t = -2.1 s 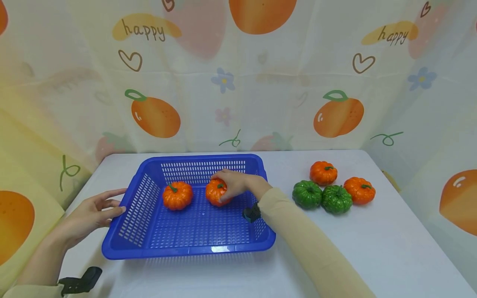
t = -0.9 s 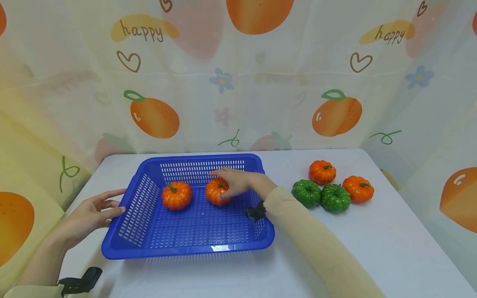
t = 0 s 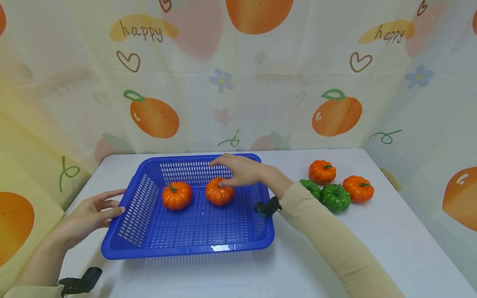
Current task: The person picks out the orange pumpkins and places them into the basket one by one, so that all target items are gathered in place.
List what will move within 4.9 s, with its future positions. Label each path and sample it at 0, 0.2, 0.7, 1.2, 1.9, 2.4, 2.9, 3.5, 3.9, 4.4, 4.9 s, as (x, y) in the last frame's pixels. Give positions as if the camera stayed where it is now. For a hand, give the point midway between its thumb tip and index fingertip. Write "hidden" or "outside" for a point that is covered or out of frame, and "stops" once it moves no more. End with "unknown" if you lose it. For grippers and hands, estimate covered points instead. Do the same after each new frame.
right hand: (210, 176) (213, 173) (221, 168) (232, 165) (251, 167) (269, 168) (289, 167) (313, 168) (331, 163) (344, 163) (353, 167)

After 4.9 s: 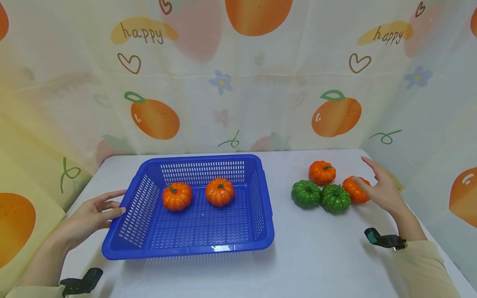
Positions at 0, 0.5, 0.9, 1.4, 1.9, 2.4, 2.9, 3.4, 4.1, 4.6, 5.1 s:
orange pumpkin: (357, 190) (357, 190) (357, 190) (357, 190) (357, 190) (358, 189) (357, 189) (359, 187) (361, 179) (357, 174) (353, 172)

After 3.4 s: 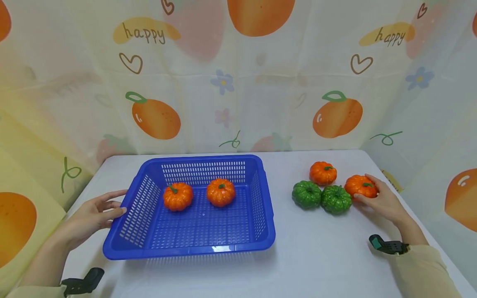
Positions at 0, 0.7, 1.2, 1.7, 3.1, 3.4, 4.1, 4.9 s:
orange pumpkin: (361, 188) (363, 179) (360, 175) (356, 172) (327, 164) (318, 162) (298, 159) (277, 155)
right hand: (354, 183) (357, 176) (354, 171) (349, 169) (320, 163) (312, 160) (292, 156) (270, 153)

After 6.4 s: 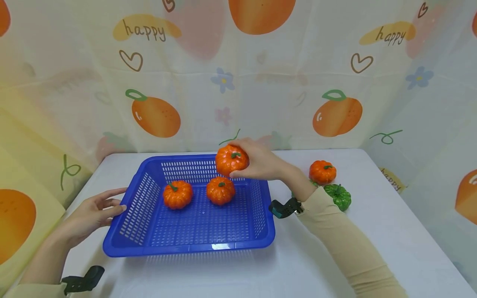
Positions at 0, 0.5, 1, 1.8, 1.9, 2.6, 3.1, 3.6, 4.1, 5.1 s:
orange pumpkin: (233, 161) (218, 166) (208, 172) (193, 187) (192, 189) (180, 204) (177, 211) (174, 219) (173, 225) (169, 228)
right hand: (224, 160) (212, 165) (201, 170) (185, 187) (185, 188) (173, 203) (170, 210) (168, 218) (167, 223) (162, 227)

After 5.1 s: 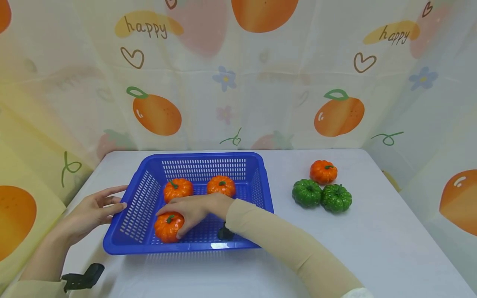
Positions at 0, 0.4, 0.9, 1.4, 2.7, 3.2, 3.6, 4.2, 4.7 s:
right hand: (162, 225) (163, 223) (165, 222) (164, 222) (172, 208) (181, 197) (189, 191) (219, 169) (248, 153)

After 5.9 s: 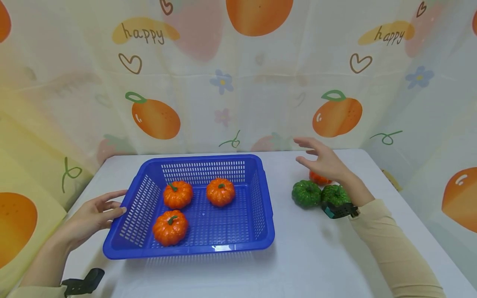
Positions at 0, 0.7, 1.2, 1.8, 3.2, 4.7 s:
right hand: (290, 150) (305, 150) (312, 154) (319, 160) (317, 168) (316, 166)

